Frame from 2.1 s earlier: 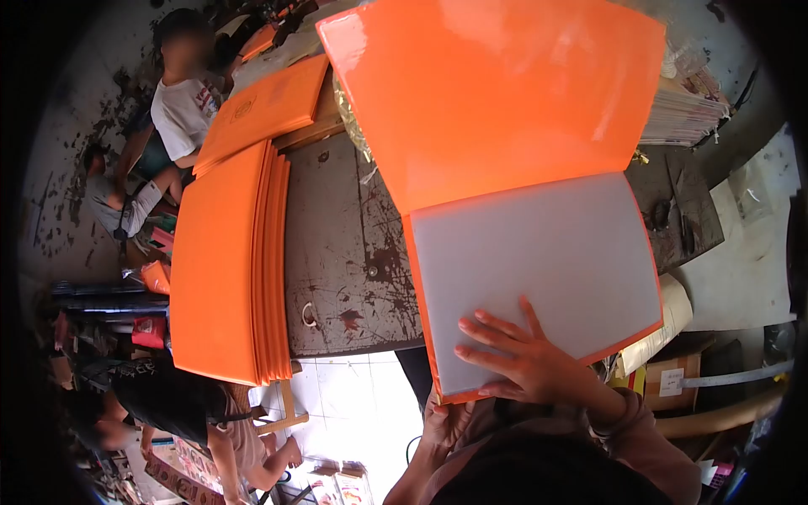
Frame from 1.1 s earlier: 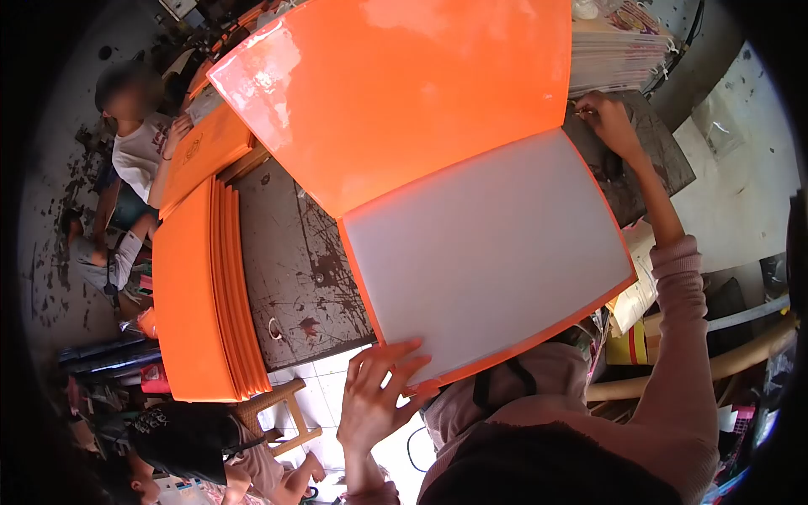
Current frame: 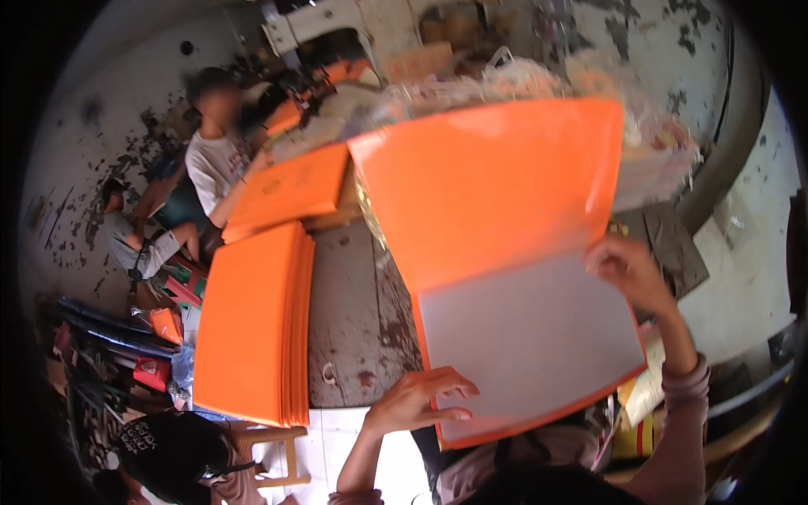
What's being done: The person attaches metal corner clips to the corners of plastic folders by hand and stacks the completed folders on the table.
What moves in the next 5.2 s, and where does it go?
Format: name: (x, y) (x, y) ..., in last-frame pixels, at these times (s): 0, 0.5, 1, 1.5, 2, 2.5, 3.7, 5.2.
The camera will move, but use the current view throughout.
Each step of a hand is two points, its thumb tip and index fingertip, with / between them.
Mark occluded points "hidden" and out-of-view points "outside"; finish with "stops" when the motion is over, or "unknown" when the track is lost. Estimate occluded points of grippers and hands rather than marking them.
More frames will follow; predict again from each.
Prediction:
gold metal corner clip: (583, 199) (423, 159) (371, 86) (315, 134) (350, 141) stops
left hand: (465, 417)/(472, 390) (424, 199)/(414, 168) (375, 106)/(354, 86) (303, 134)/(302, 126) (336, 146)/(337, 136) (341, 148)/(344, 136) (348, 144)/(356, 140) outside
right hand: (596, 271)/(590, 264) (446, 174)/(439, 155) (405, 100)/(394, 79) (419, 147)/(415, 121) (421, 140)/(420, 123) (422, 140)/(420, 122) (424, 140)/(418, 128) (672, 283)/(667, 275)

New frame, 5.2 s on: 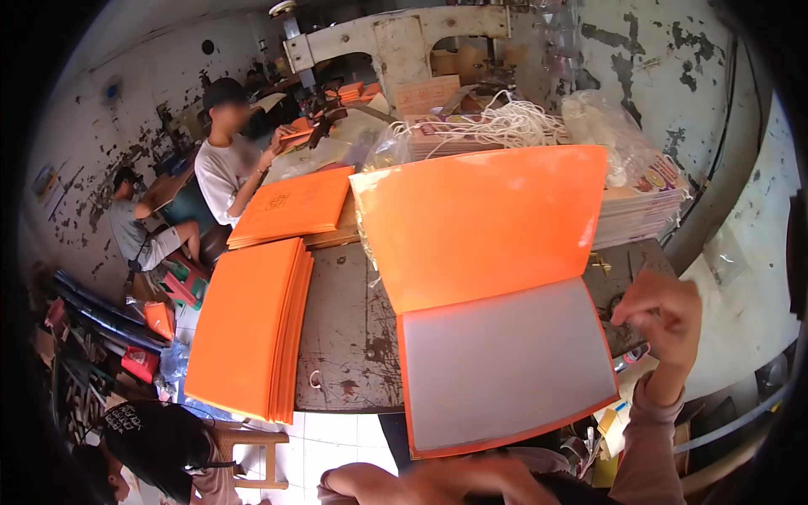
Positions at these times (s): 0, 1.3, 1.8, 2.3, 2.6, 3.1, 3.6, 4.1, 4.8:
orange plastic folder: (490, 297) (490, 297) (494, 291) (484, 237) (483, 237) (477, 258) (388, 243) (263, 186) (290, 203)
gold metal corner clip: (353, 178) (353, 178) (352, 186) (357, 196) (357, 196) (331, 202) (261, 157) hidden hidden
left hand: outside (389, 402)/(391, 384) (400, 356)/(397, 344) (390, 257)/(369, 242) (400, 248)/(396, 234) (355, 263)/(363, 252) (285, 397)/(286, 384) (354, 400)/(357, 391) (357, 404)/(359, 392)
right hand: (628, 321)/(622, 313) (612, 374)/(621, 353) (637, 304)/(642, 284) (599, 217)/(603, 201) (599, 219)/(601, 202) (589, 249)/(585, 230) (509, 231)/(499, 215) (318, 158)/(317, 160) (324, 181)/(340, 181)

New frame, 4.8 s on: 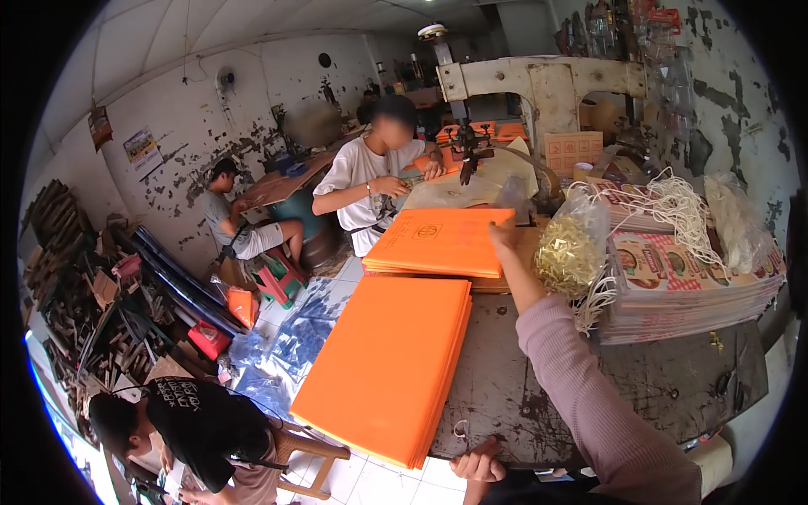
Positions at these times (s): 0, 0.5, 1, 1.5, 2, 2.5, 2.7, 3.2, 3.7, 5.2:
orange plastic folder: (383, 362) (383, 362) (379, 354) (377, 346) (485, 395) (525, 421) (574, 431) (681, 335) (665, 305) (663, 327)
left hand: (495, 457)/(498, 445) (494, 423)/(487, 423) (423, 370)/(418, 345) (412, 364)/(432, 326) (526, 460)/(554, 435) outside/(545, 486) outside (662, 327)/(656, 294) (647, 289)/(657, 247) (669, 350)/(674, 329)
right hand: (485, 223)/(499, 226) (551, 367)/(534, 335) (663, 465)/(657, 438) (661, 444)/(654, 430) (608, 468)/(595, 436) (567, 450)/(551, 430) (623, 471)/(600, 449) (731, 340)/(750, 317) (720, 318)/(736, 292) (727, 344)/(735, 330)

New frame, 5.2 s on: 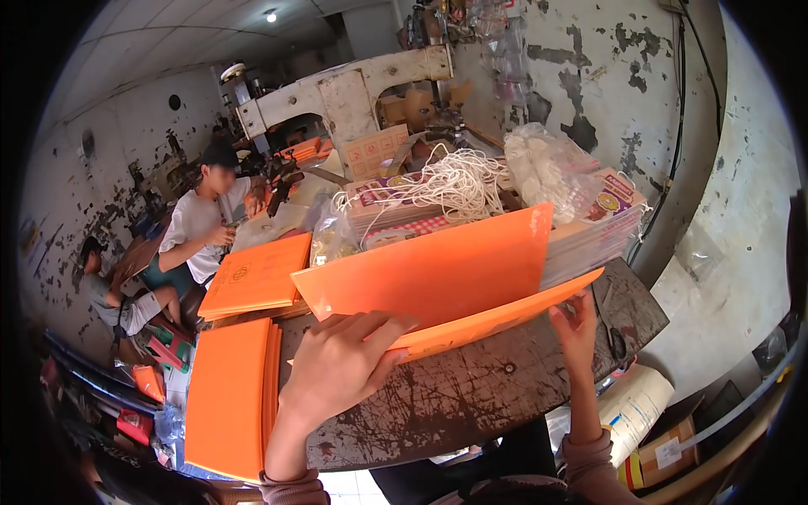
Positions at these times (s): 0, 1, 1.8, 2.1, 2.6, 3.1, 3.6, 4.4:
orange plastic folder: (442, 316) (454, 340) stops
left hand: (402, 353)/(397, 332) (458, 493)/(463, 445) (452, 492)/(455, 445) (454, 492)/(456, 443) stops
right hand: (555, 308)/(564, 289) (586, 431)/(577, 408) (567, 309)/(565, 302) (569, 309)/(564, 297) (567, 309)/(568, 302) (567, 308)/(571, 303) unknown

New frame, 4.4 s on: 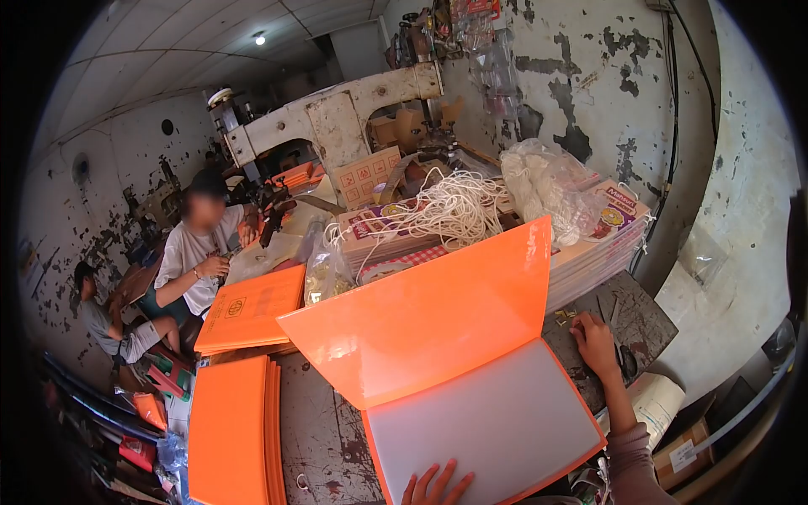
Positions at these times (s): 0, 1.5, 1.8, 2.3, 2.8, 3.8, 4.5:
gold metal corner clip: (572, 323) (575, 196) (570, 215) (561, 224) stops
left hand: outside/(468, 474) (546, 242)/(537, 226) (545, 235)/(535, 228) (548, 236)/(538, 236) (547, 237)/(538, 235) (546, 237)/(545, 221) (546, 232)/(551, 219)
right hand: (574, 330)/(578, 325) (579, 192)/(574, 185) (579, 216)/(574, 207) (572, 226)/(566, 216) stops

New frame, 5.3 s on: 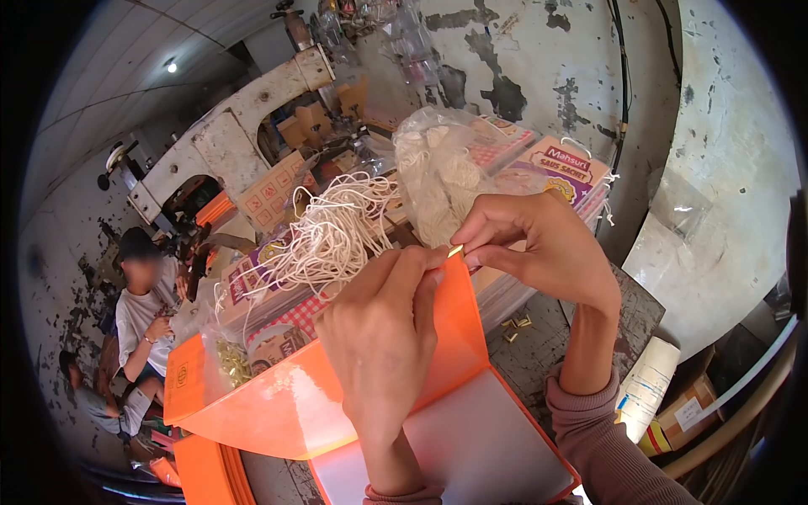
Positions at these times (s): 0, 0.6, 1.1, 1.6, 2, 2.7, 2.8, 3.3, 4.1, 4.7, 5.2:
orange plastic folder: (404, 417) (406, 414) (402, 413) (405, 412) (409, 413) (403, 414) (404, 416) (403, 419) (382, 432) stops
gold metal corner clip: (456, 251) (454, 254) (465, 255) (459, 250) (450, 256) (457, 259) (458, 260) (451, 254) (473, 233) stops
gold metal corner clip: hidden hidden hidden hidden hidden hidden hidden hidden (519, 325) (522, 328) outside
left hand: (423, 274)/(426, 258) (429, 272)/(426, 246) (428, 273)/(433, 258) (435, 267)/(433, 261) (431, 272)/(430, 262) (439, 278)/(422, 269) (439, 277)/(423, 275) (438, 278)/(424, 266) outside outside outside/(346, 496)
right hand: (478, 257)/(468, 241) (476, 265)/(468, 237) (480, 277)/(473, 253) (479, 279)/(462, 258) (480, 274)/(457, 248) (474, 257)/(465, 247) (475, 255)/(466, 249) (477, 268)/(460, 242) (525, 329)/(526, 323) (527, 331)/(524, 326) (405, 504)/(390, 501)

